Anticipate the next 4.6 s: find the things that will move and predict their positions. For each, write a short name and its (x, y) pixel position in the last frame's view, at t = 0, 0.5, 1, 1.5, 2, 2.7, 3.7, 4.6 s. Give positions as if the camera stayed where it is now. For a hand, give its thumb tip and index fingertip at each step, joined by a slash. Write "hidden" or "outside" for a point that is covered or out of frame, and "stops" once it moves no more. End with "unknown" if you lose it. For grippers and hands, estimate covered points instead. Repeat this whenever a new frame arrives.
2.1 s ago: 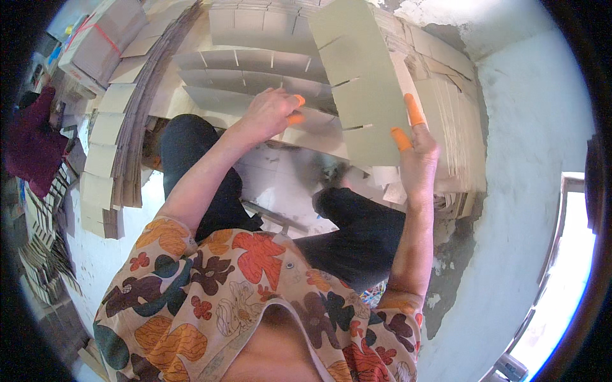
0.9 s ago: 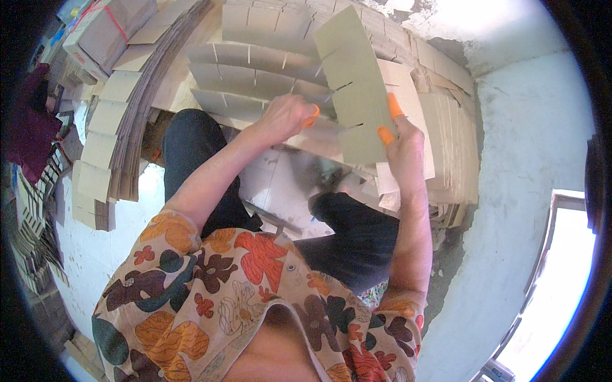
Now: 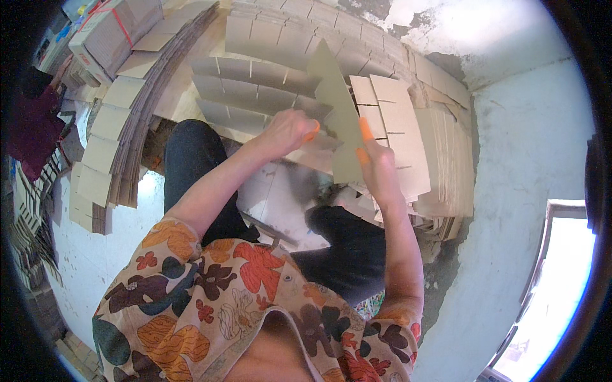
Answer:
cardboard divider grid: (275, 99) (276, 99) (273, 94) (281, 101) (286, 105) (271, 97) (273, 94) (302, 107)
short slotted cardboard strip: (339, 107) (335, 107) (335, 104) (341, 123) stops
short slotted cardboard strip: hidden hidden hidden (397, 120) (414, 137) (332, 91) (297, 95) (352, 124)
left hand: (309, 134)/(307, 132) (308, 134)/(307, 128) (304, 98)/(300, 90) (306, 102)/(302, 89) (315, 118)/(312, 101) (278, 131)/(278, 119) (285, 124)/(284, 118) (319, 135)/(318, 117)
right hand: (361, 153)/(363, 124) (353, 152)/(352, 126) (354, 161)/(350, 153) (387, 145)/(401, 134) (428, 161)/(438, 158) (355, 119)/(365, 103) (319, 113)/(316, 105) (440, 151)/(443, 148)

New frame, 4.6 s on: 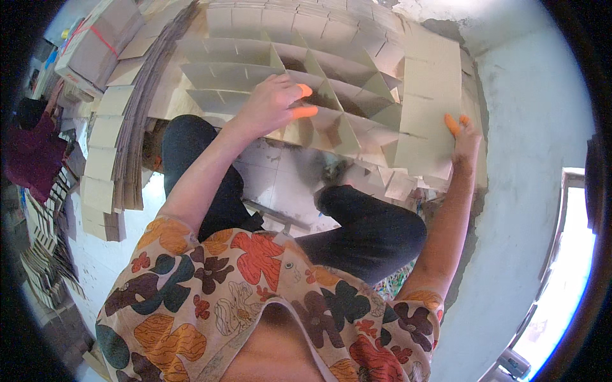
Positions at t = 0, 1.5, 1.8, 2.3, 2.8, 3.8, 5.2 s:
cardboard divider grid: (292, 86) (302, 89) (306, 91) (306, 91) (274, 86) (253, 80) (286, 81)
short slotted cardboard strip: (430, 100) (293, 87) stops
short slotted cardboard strip: hidden (423, 115) (427, 125) (438, 121) (380, 46) (257, 54) (255, 74)
left hand: (311, 112)/(308, 93) (368, 126)/(361, 112) (317, 103)/(313, 88) (254, 95)/(250, 81) (250, 106)/(245, 88) (252, 101)/(251, 96) (256, 100)/(254, 95)
right hand: (446, 117)/(449, 115) (424, 113)/(433, 105) (433, 153)/(452, 144) (449, 147)/(456, 149) (427, 98)/(437, 73) (291, 80)/(293, 46) (276, 106)/(276, 96)

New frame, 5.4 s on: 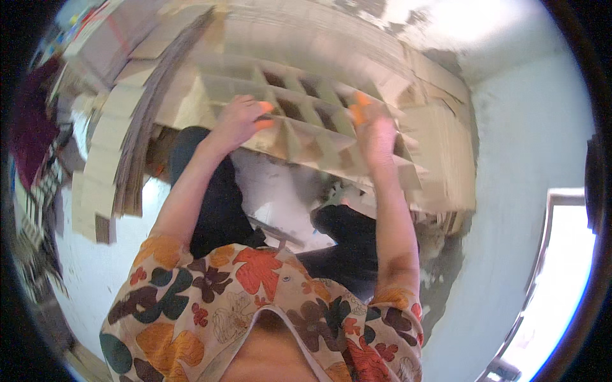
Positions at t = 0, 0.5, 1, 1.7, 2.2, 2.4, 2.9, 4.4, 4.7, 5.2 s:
cardboard divider grid: (301, 107) (317, 114) (317, 114) (306, 115) (297, 101) (294, 98) (296, 96) (237, 90) (107, 106) (138, 88)
short slotted cardboard strip: hidden (427, 146) (475, 119) (253, 64) (241, 69) (239, 78) (237, 78) hidden hidden hidden
left hand: (269, 125)/(270, 111) (239, 122)/(240, 96) (227, 114)/(220, 91) (230, 111)/(228, 104) (231, 110)/(228, 104) (232, 109)/(229, 104) (234, 104)/(231, 100) (219, 96)/(244, 73) (127, 108)/(126, 87) (150, 107)/(147, 96)
right hand: (358, 115)/(362, 104) (424, 184)/(445, 176) (466, 160)/(477, 151) (280, 84)/(285, 53) (271, 88)/(269, 72) (263, 94)/(259, 82) (253, 91)/(253, 85) (371, 121)/(369, 99) (418, 139)/(422, 128) (440, 178)/(449, 175)

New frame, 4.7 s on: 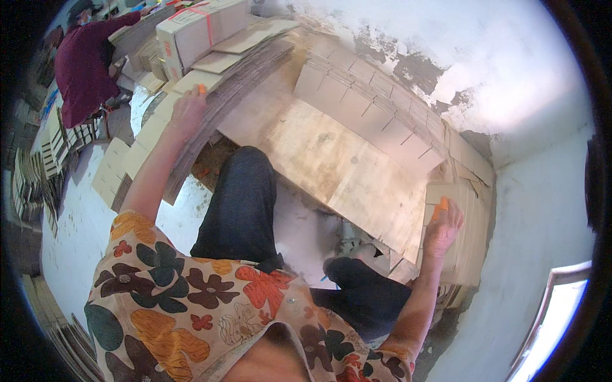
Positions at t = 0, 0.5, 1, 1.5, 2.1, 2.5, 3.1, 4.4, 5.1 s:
cardboard divider grid: (186, 95) (216, 93) (206, 93) stops
short slotted cardboard strip: (442, 227) (442, 227) (440, 225) (482, 168) (469, 157) (454, 156) (441, 160) (451, 159) (445, 159)
long slotted cardboard strip: (363, 119) (363, 119) (363, 119) (363, 119) (363, 122) (359, 136) (365, 162) (387, 177) (385, 177)
left hand: (199, 106)/(205, 88) (218, 115)/(218, 104) (295, 159)/(293, 149) (391, 145)/(399, 130) (407, 139)/(409, 137) (408, 157)/(410, 156) (414, 192)/(416, 184) (412, 141)/(415, 139) (411, 141)/(415, 141)
right hand: (439, 208)/(444, 198) (451, 250)/(459, 248) (448, 248)/(460, 249) (475, 204)/(487, 199) (454, 189)/(473, 182) (440, 195)/(459, 180) (429, 198)/(444, 186) (431, 200)/(453, 181) (425, 202)/(449, 181)

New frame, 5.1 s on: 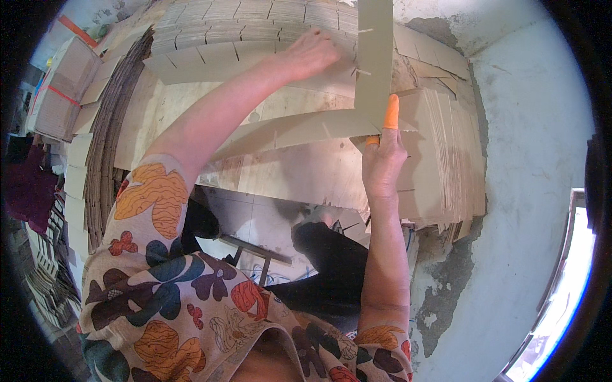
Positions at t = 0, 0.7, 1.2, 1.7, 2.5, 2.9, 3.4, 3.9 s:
short slotted cardboard strip: (375, 67) (379, 82) (371, 79) (371, 81) (368, 121) (370, 151) (356, 190) (356, 190)
long slotted cardboard strip: (289, 130) (288, 139) (291, 142) (291, 147) (274, 171) (273, 192) (264, 178) (264, 178)
long slotted cardboard strip: (253, 60) (278, 90) (289, 107) (284, 110) (256, 142) (255, 168) (197, 188) (197, 188)
long slotted cardboard strip: hidden (254, 54) (251, 55) (250, 56) (261, 74) (256, 104) (204, 135) (204, 135)
left hand: (326, 56)/(331, 54) (353, 93)/(342, 73) (321, 54)/(330, 40) (328, 45)/(330, 43) (342, 61)/(338, 57) (337, 92)/(330, 83) (258, 114)/(250, 90) (222, 161)/(214, 142)
right hand: (371, 137)/(396, 97) (369, 148)/(388, 110) (371, 151)/(389, 111) (373, 157)/(388, 113) (373, 174)/(376, 152) (381, 195)/(380, 183) (426, 178)/(450, 165) (427, 181)/(446, 174)

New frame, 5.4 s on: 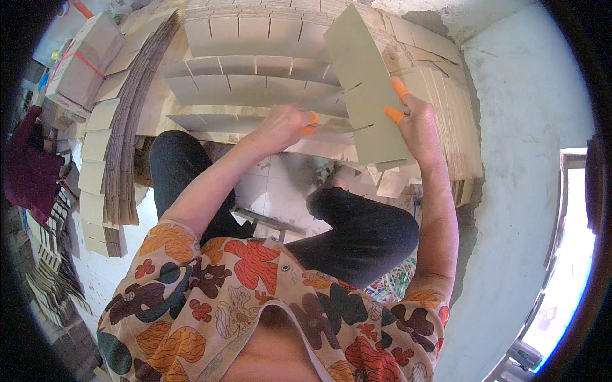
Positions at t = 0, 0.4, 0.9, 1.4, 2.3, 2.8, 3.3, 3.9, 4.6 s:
long slotted cardboard strip: (273, 125) (271, 125) (269, 123) (287, 129) (280, 125) (269, 126) (267, 124) (270, 123) (286, 132)
short slotted cardboard strip: (368, 86) (365, 88) (341, 111) (346, 113) stops
short slotted cardboard strip: hidden hidden hidden (412, 115) (462, 93) (348, 77) (314, 91) (311, 85) (313, 109)
left hand: (312, 131)/(309, 124) (312, 131)/(308, 123) (315, 132)/(310, 123) (305, 132)/(301, 114) (289, 132)/(283, 117) (286, 127)/(284, 121) (289, 124)/(287, 119) (288, 120)/(285, 119) (291, 133)/(286, 114)
right hand: (389, 109)/(396, 79) (388, 112)/(394, 84) (356, 133)/(356, 116) (429, 147)/(450, 133) (472, 129)/(477, 119) (379, 109)/(384, 94) (335, 112)/(339, 105) (339, 118)/(339, 108) (417, 128)/(434, 120)

